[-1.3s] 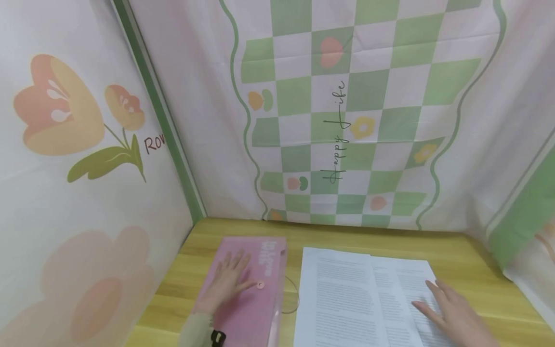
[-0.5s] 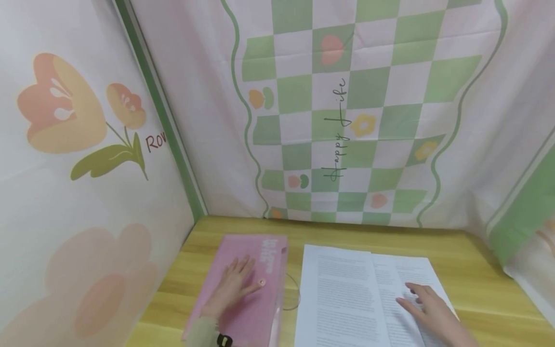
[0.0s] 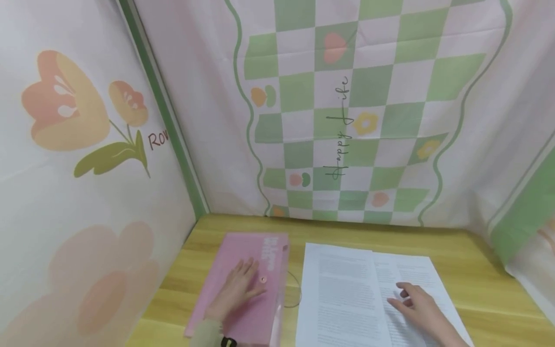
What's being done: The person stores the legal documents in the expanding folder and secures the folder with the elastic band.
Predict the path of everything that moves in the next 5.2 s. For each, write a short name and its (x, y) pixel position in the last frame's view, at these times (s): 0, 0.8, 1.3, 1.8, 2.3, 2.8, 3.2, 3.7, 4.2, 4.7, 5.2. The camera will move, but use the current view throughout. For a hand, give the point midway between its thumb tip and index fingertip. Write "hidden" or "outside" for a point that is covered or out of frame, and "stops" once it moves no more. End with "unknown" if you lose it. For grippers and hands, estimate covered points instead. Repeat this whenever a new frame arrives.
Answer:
left hand: (273, 275) (281, 283) (286, 286) (287, 288) (289, 288) (289, 289) (289, 287) (287, 286) stops
right hand: (404, 292) (394, 294) (389, 296) (384, 299) (384, 300) (386, 300) (385, 303) (382, 302) (383, 296) (384, 292) (388, 289)

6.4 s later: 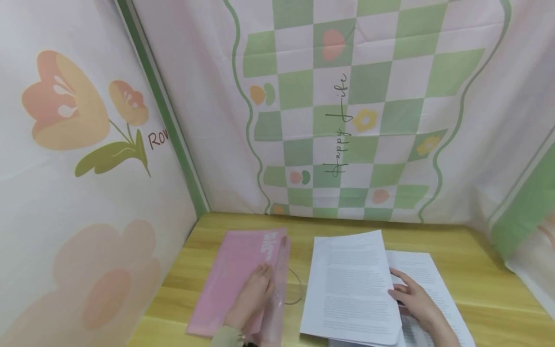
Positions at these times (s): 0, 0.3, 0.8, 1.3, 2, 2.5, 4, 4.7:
stack of printed white documents: (350, 285) (350, 283) (343, 282) (337, 280) (325, 276) (317, 274) (306, 273) (298, 277)
right hand: (401, 279) (400, 278) (393, 276) (387, 273) (376, 270) (368, 266) (354, 266) (344, 268)

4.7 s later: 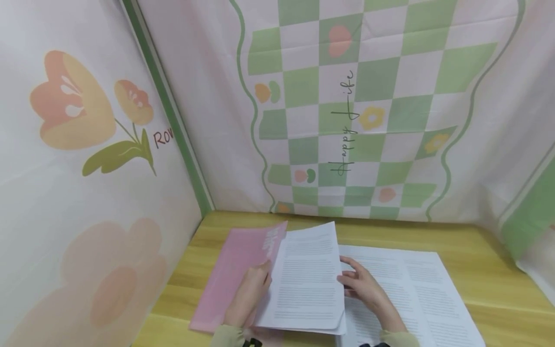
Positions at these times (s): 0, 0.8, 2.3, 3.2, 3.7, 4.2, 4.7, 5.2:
stack of printed white documents: (304, 277) (302, 280) (288, 280) (285, 283) (280, 281) (278, 281) (277, 280) (274, 280)
right hand: (350, 268) (350, 271) (332, 271) (327, 275) (316, 274) (313, 274) (306, 272) (299, 269)

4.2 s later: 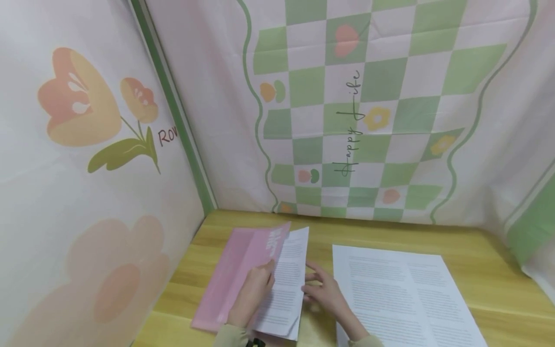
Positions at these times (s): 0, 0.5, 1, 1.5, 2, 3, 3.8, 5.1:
right hand: (315, 275) (309, 273) (301, 270) (296, 270) (289, 269) (289, 273) (317, 277) (380, 279)

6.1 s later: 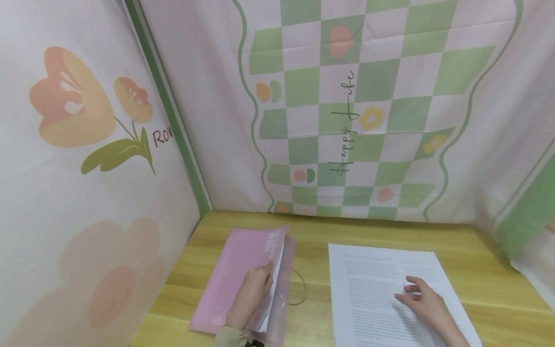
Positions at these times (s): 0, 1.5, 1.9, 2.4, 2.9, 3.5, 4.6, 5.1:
right hand: (413, 284) (419, 304) (417, 305) (415, 304) (416, 300) (421, 298) (417, 288) (414, 284)

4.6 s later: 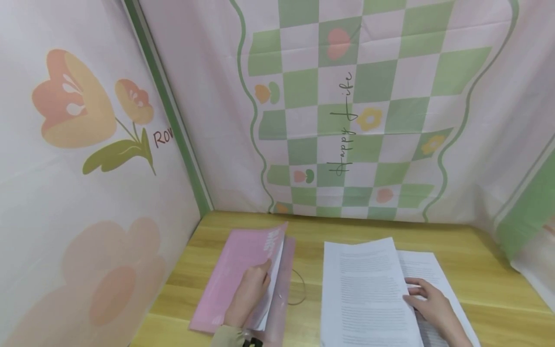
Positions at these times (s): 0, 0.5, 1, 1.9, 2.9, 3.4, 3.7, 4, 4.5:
stack of printed white documents: (367, 293) (362, 289) (354, 284) (330, 282) (314, 280) (314, 274) (309, 274) (306, 277) (305, 278)
right hand: (416, 288) (413, 284) (403, 281) (380, 277) (363, 274) (362, 269) (359, 270) (353, 272) (353, 274)

